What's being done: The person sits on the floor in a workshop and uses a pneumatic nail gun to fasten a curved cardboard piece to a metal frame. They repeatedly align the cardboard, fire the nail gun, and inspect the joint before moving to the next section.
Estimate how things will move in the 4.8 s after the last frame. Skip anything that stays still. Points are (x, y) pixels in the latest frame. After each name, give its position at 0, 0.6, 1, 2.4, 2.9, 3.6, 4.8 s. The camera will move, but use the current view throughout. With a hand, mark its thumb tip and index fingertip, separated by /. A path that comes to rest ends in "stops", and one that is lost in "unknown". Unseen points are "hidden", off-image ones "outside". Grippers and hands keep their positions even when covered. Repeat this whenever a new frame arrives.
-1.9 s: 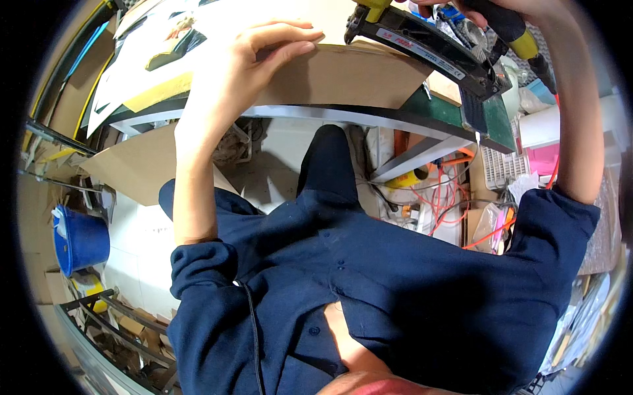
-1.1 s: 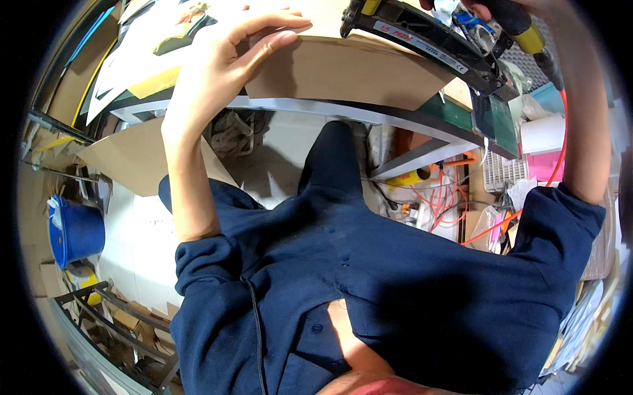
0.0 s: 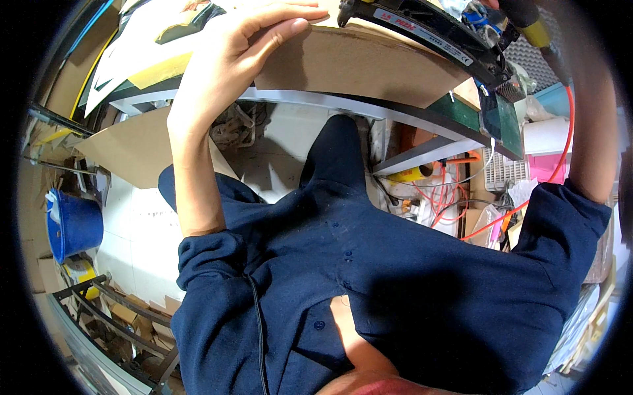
yellow and black pneumatic nail gun: (443, 25) (463, 34) (491, 50) (501, 58) (556, 123) (511, 130) (515, 136)
large brown cardboard box: (348, 35) (355, 38) (364, 39) (372, 40) (363, 32) (389, 35) (349, 37)
left hand: (313, 26)/(325, 11) (299, 30)/(315, 12) (293, 30)/(309, 14) (302, 32)/(313, 11) (419, 53)/(400, 24) (321, 29)/(332, 7) (246, 54)/(245, 44)
right hand: outside (445, 4)/(470, 6) (483, 26)/(493, 23) (492, 29)/(499, 20) (549, 115)/(556, 120) (510, 142)/(516, 118) (440, 133)/(441, 100)

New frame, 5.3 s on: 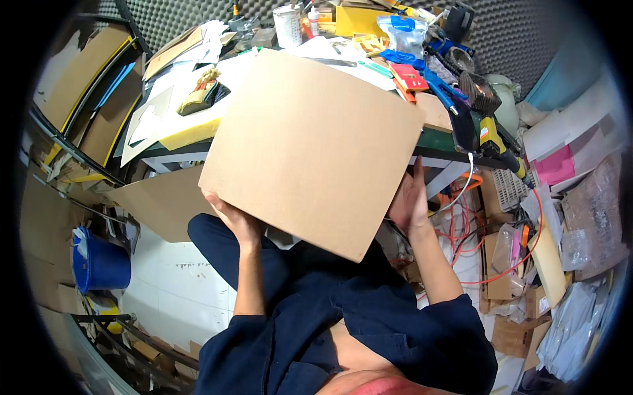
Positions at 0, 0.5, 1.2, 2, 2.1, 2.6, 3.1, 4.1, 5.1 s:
large brown cardboard box: (312, 153) (317, 185) (345, 123) (346, 100) (344, 99) (342, 94) (341, 94) (336, 100) (346, 96)
left hand: (206, 197)/(214, 170) (198, 171)/(215, 125) (369, 45)/(361, 42) (244, 112)/(236, 89) (253, 118)/(238, 95) (248, 113)/(239, 100) (242, 115)/(239, 105) (246, 117)/(242, 114) (407, 108)/(386, 85)
right hand: (423, 157)/(378, 152) (393, 226)/(379, 214) (321, 202)/(305, 189) (430, 136)/(440, 115) (422, 131)/(430, 112) (417, 120)/(427, 104) (422, 118)/(427, 106) (431, 99)/(430, 109) (431, 95)/(429, 95)

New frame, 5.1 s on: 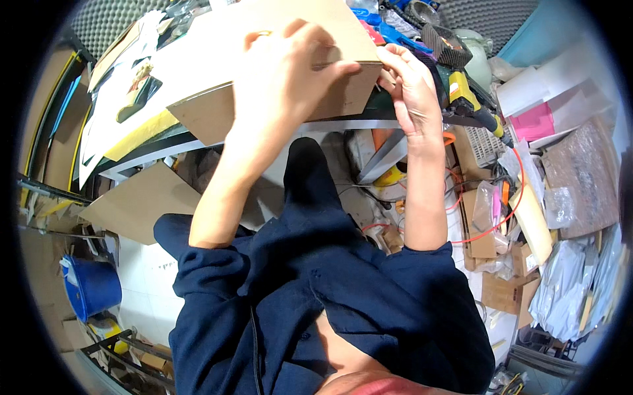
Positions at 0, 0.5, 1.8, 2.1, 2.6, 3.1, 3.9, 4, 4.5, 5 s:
large brown cardboard box: (277, 64) (274, 65) (275, 65) (267, 67) (266, 72) (273, 72) (272, 72) (279, 66) (261, 73) (264, 71)
left hand: (353, 67)/(323, 43) (123, 115)/(125, 111) (166, 121)/(162, 114) (169, 117)/(165, 113) (160, 117)/(159, 108) (376, 64)/(353, 44) (336, 65)/(312, 45) (282, 72)/(254, 51) (220, 93)/(212, 73) (239, 84)/(232, 79)
right hand: (383, 50)/(381, 50) (391, 49)/(386, 44) (380, 71)/(385, 67) (391, 61)/(385, 63) (385, 50)/(391, 60) (386, 49)/(381, 50) (382, 51)/(377, 47) (382, 50)/(376, 47) (389, 50)/(385, 48) (387, 49)/(382, 47)

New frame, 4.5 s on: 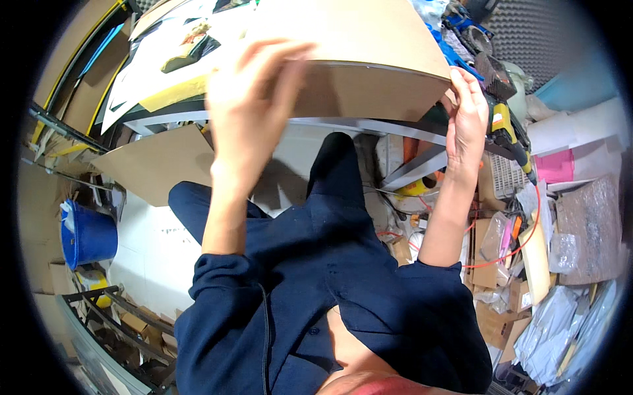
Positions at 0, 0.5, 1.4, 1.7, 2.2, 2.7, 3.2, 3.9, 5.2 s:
yellow and black pneumatic nail gun: (507, 133) (507, 133) (507, 133) (507, 133) (507, 133) (507, 133) (504, 130) (567, 90) (324, 22)
large brown cardboard box: (341, 57) (345, 56) (341, 54) (342, 57) (340, 53) (336, 53) (329, 52) (326, 55) (327, 62)
left hand: (304, 63)/(301, 42) (329, 61)/(322, 54) (246, 77)/(238, 64) (240, 78)/(241, 67) (234, 60)/(225, 47) (242, 75)/(247, 61) (247, 76)/(249, 57) (257, 74)/(248, 53) (256, 72)/(252, 63)
right hand: (457, 71)/(451, 68) (455, 70)/(449, 66) (462, 74)/(457, 84) (464, 74)/(456, 89) (451, 72)/(448, 76) (522, 128)/(519, 116) (512, 150)/(515, 120) (566, 86)/(570, 98) (287, 7)/outside

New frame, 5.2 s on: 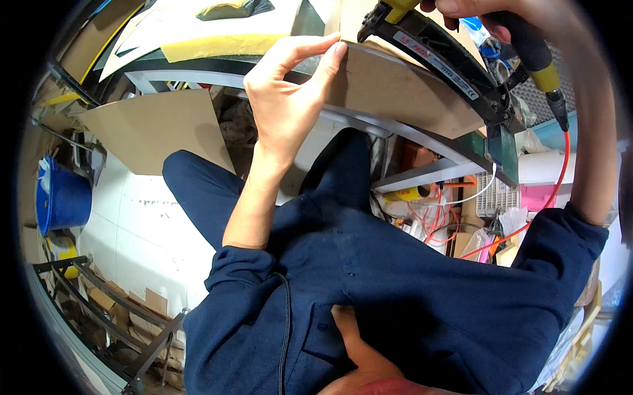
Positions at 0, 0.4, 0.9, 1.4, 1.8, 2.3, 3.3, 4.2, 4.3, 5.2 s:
yellow and black pneumatic nail gun: (460, 44) (455, 43) (453, 42) (502, 61) (566, 133) (560, 152) (554, 147) (546, 138) (550, 140) (531, 93)
large brown cardboard box: (408, 67) (404, 68) (405, 68) (411, 64) (445, 71) (435, 69) (431, 73) (435, 76) (437, 72) (412, 58)
left hand: (338, 51)/(334, 39) (337, 52)/(332, 37) (339, 52)/(333, 36) (326, 38)/(320, 29) (390, 31)/(391, 8) (475, 103)/(478, 89) (474, 100)/(481, 91) (481, 104)/(489, 95) (477, 99)/(486, 92) (404, 60)/(401, 30)
right hand: (428, 9)/(455, 20) (439, 11)/(461, 21) (437, 8)/(458, 10) (503, 24)/(501, 21) (559, 110)/(555, 96) (551, 121)/(549, 110) (541, 111)/(536, 104) (533, 108)/(523, 88) (537, 110)/(525, 90) (511, 55)/(508, 51)

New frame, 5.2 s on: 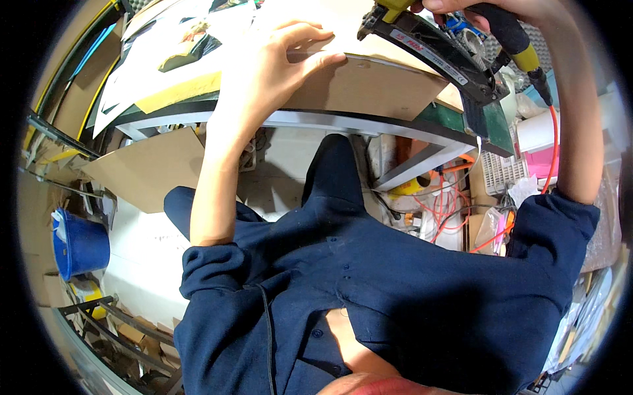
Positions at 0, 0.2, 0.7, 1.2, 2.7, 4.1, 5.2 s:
yellow and black pneumatic nail gun: (450, 41) (435, 38) (459, 42) (482, 50) (410, 33) (458, 55) (509, 66)
large brown cardboard box: (341, 54) (334, 55) (337, 55) (346, 53) (325, 59) (347, 58) (346, 58)
left hand: (333, 59)/(324, 31) (320, 62)/(318, 30) (310, 61)/(315, 30) (365, 60)/(343, 32) (281, 51)/(300, 37) (280, 55)/(290, 39) (283, 69)/(283, 39)
right hand: (432, 12)/(437, 10) (413, 10)/(421, 8) (440, 19)/(441, 12) (476, 29)/(461, 13) (381, 6)/(385, 0) (444, 30)/(438, 20) (508, 49)/(512, 46)

